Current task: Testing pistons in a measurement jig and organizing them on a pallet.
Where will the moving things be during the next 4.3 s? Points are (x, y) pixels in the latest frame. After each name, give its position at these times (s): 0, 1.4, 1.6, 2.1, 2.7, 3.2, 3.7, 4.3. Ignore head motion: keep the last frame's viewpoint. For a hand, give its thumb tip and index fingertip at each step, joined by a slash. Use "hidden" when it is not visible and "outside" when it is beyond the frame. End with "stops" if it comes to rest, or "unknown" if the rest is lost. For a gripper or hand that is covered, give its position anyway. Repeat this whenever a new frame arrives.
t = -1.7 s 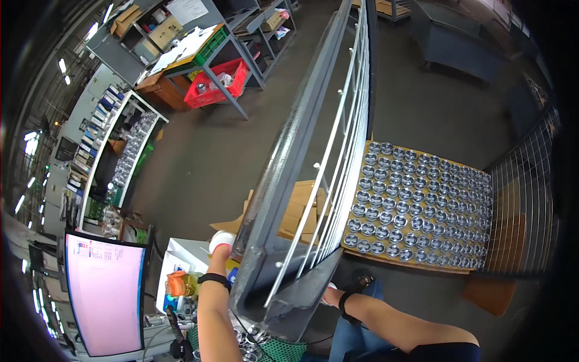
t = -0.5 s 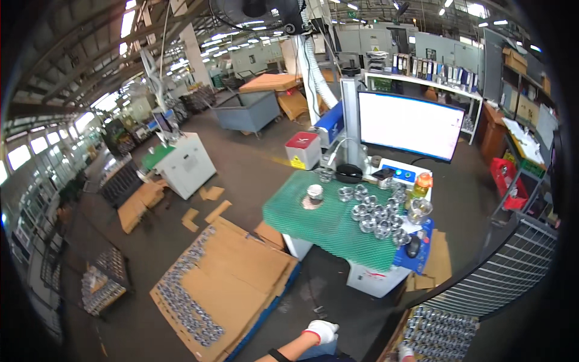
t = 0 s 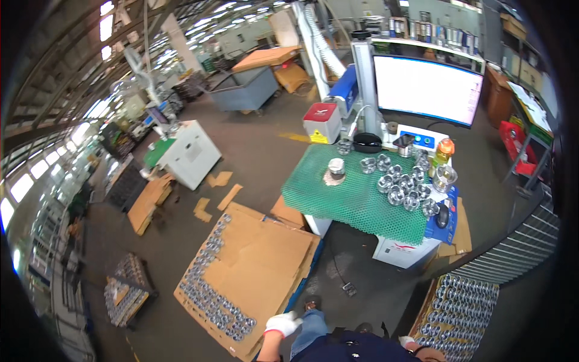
silver metal piston: (337, 167) (337, 167) (337, 167) (337, 167) (331, 169) (326, 171) (271, 238) (267, 230)
silver metal piston: (385, 184) hidden hidden (293, 189) (345, 231) (347, 205) (348, 184) (343, 175)
left hand: (304, 319)/(295, 316) (301, 213)/(298, 213) (299, 216)/(298, 217) (296, 195)/(296, 190) (335, 194)/(330, 184) (336, 182)/(331, 175) (278, 245)/(271, 242) (276, 237)/(268, 237)
right hand: (392, 338)/(392, 339) (378, 184)/(377, 185) (364, 193)/(368, 195) (303, 173)/(294, 176) (352, 217)/(343, 223) (353, 193)/(359, 186) (349, 181)/(351, 179) (336, 176)/(340, 173)

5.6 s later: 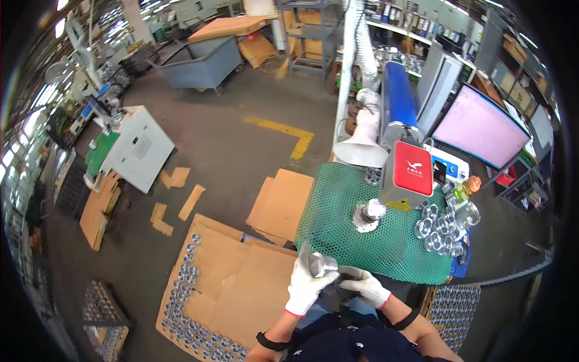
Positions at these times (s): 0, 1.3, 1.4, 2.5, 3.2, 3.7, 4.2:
silver metal piston: (322, 265) (343, 192) stops
silver metal piston: (374, 210) (374, 210) (374, 210) (374, 210) (325, 241) (294, 289) (299, 279)
silver metal piston: hidden (423, 226) (421, 227) (375, 257) (372, 210) stops
left hand: (336, 274)/(308, 243) (361, 256)/(352, 244) (357, 255)/(348, 244) (365, 263)/(375, 247) (339, 249)/(325, 234) (304, 293)/(289, 283) (310, 285)/(294, 273)
right hand: (343, 283)/(337, 270) (416, 228)/(420, 233) (416, 231)/(418, 233) (379, 250)/(367, 256) (380, 215)/(376, 209) (363, 227)/(370, 209) (365, 223)/(371, 203)

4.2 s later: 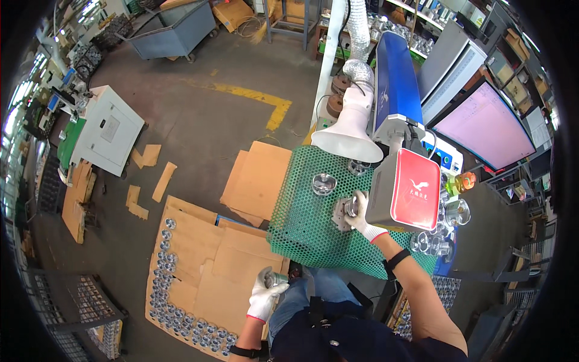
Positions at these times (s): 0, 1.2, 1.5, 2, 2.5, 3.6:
silver metal piston: (274, 281) (281, 287) (283, 284) (281, 282) (301, 276) (313, 205)
left hand: (286, 286)/(270, 270) (296, 296)/(267, 266) (287, 287)/(278, 267) (300, 289)/(261, 261) (311, 281)/(300, 264) (279, 267)/(279, 267)
right hand: (347, 216)/(355, 194) (348, 208)/(357, 191) (347, 201)/(354, 191) (358, 252)/(368, 234) (330, 288)/(335, 268) (380, 227)/(382, 222)

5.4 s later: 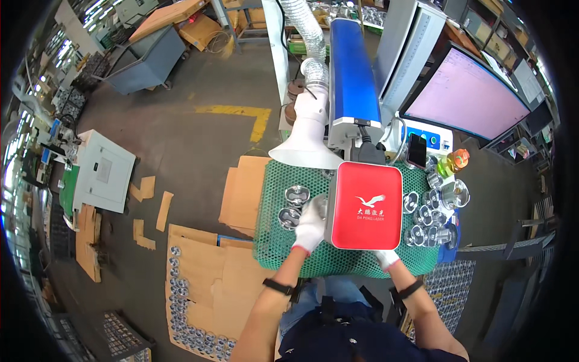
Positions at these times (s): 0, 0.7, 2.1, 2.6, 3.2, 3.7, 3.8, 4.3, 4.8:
silver metal piston: (321, 208) (264, 304) (295, 301) (295, 244) stops
silver metal piston: (367, 252) (326, 213) (329, 213) (329, 213) (329, 213) (329, 213) (329, 213) (322, 208) (256, 294)
silver metal piston: (415, 235) (415, 235) (415, 235) (415, 235) (364, 255) (288, 287) (321, 288) (371, 258) (329, 214)
left hand: (332, 214)/(322, 196) (275, 304)/(261, 294) (292, 290)/(302, 285) (283, 284)/(284, 277) (302, 282)/(295, 266) (280, 284)/(280, 266) (312, 290)/(326, 274) (336, 211)/(326, 198) (268, 295)/(250, 279)
right hand: (364, 233)/(363, 227) (332, 209)/(325, 201) (306, 288)/(301, 274) (314, 248)/(320, 235) (368, 239)/(362, 242) (306, 259)/(290, 262) (326, 258)/(312, 266) (371, 243)/(365, 240) (330, 226)/(332, 201)

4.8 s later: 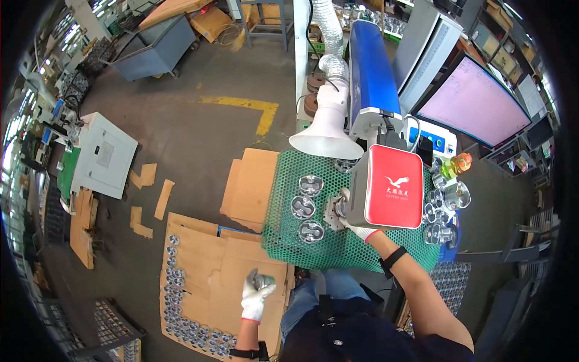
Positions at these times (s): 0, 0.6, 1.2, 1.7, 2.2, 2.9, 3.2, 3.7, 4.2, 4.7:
silver metal piston: (263, 283) (268, 296) (295, 280) (312, 287) (332, 238) stops
silver metal piston: (342, 207) (342, 206) (346, 210) (346, 210) (346, 210) (346, 210) (346, 210) (346, 210) (307, 237) (268, 259)
silver metal piston: (416, 200) (416, 200) (416, 200) (416, 200) (416, 200) (406, 211) (360, 260) (331, 255) (384, 254) (339, 207)
left hand: (276, 284)/(257, 268) (281, 300)/(257, 284) (310, 284)/(284, 250) (318, 284)/(313, 267) (299, 265)/(299, 262) (304, 265)/(303, 261) (321, 284)/(320, 268) (334, 270)/(317, 251) (349, 202)/(345, 192) (282, 264)/(267, 245)
right hand: (340, 220)/(345, 196) (335, 203)/(340, 195) (353, 262)/(362, 246) (321, 293)/(318, 276) (336, 235)/(340, 229) (405, 211)/(407, 213) (370, 243)/(358, 249) (342, 266)/(336, 237) (391, 235)/(378, 238) (341, 216)/(345, 200)

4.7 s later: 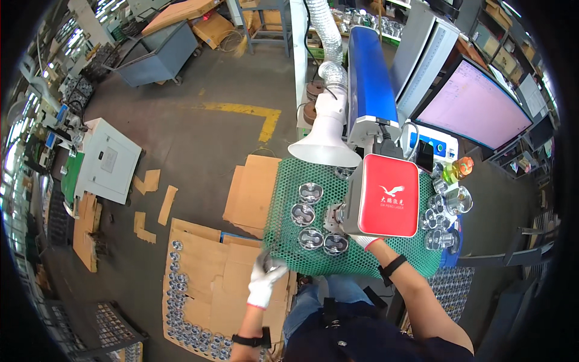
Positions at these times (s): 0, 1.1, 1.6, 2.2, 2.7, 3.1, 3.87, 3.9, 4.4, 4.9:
silver metal piston: (309, 193) (309, 193) (309, 193) (309, 193) (309, 193) (313, 193) (261, 278) (256, 291) outside (258, 346)
silver metal piston: (302, 214) (302, 214) (302, 214) (302, 214) (302, 214) (306, 215) (288, 284) (282, 295) outside (272, 347)
silver metal piston: (310, 239) (310, 239) (310, 239) (310, 239) (311, 236) (317, 256) (335, 286) (332, 290) (267, 344) (255, 333)
silver metal piston: (270, 264) (274, 285) (302, 291) (319, 261) (308, 259) (325, 275) (349, 305) (346, 308) (277, 356) (262, 342)
left hand: (283, 269)/(269, 250) (294, 286)/(262, 260) (315, 289)/(307, 269) (312, 254)/(325, 256) (294, 258)/(306, 259) (311, 214)/(319, 205) (285, 282)/(279, 275) (279, 293)/(273, 286) outside (270, 344)/(267, 342)
right hand: (343, 222)/(347, 206) (354, 246)/(365, 227) (327, 294)/(325, 278) (331, 259)/(340, 253) (313, 255)/(313, 235) (328, 271)/(325, 260) (356, 293)/(347, 283) (354, 294)/(345, 285) (285, 341)/(279, 337) (266, 330)/(260, 326)

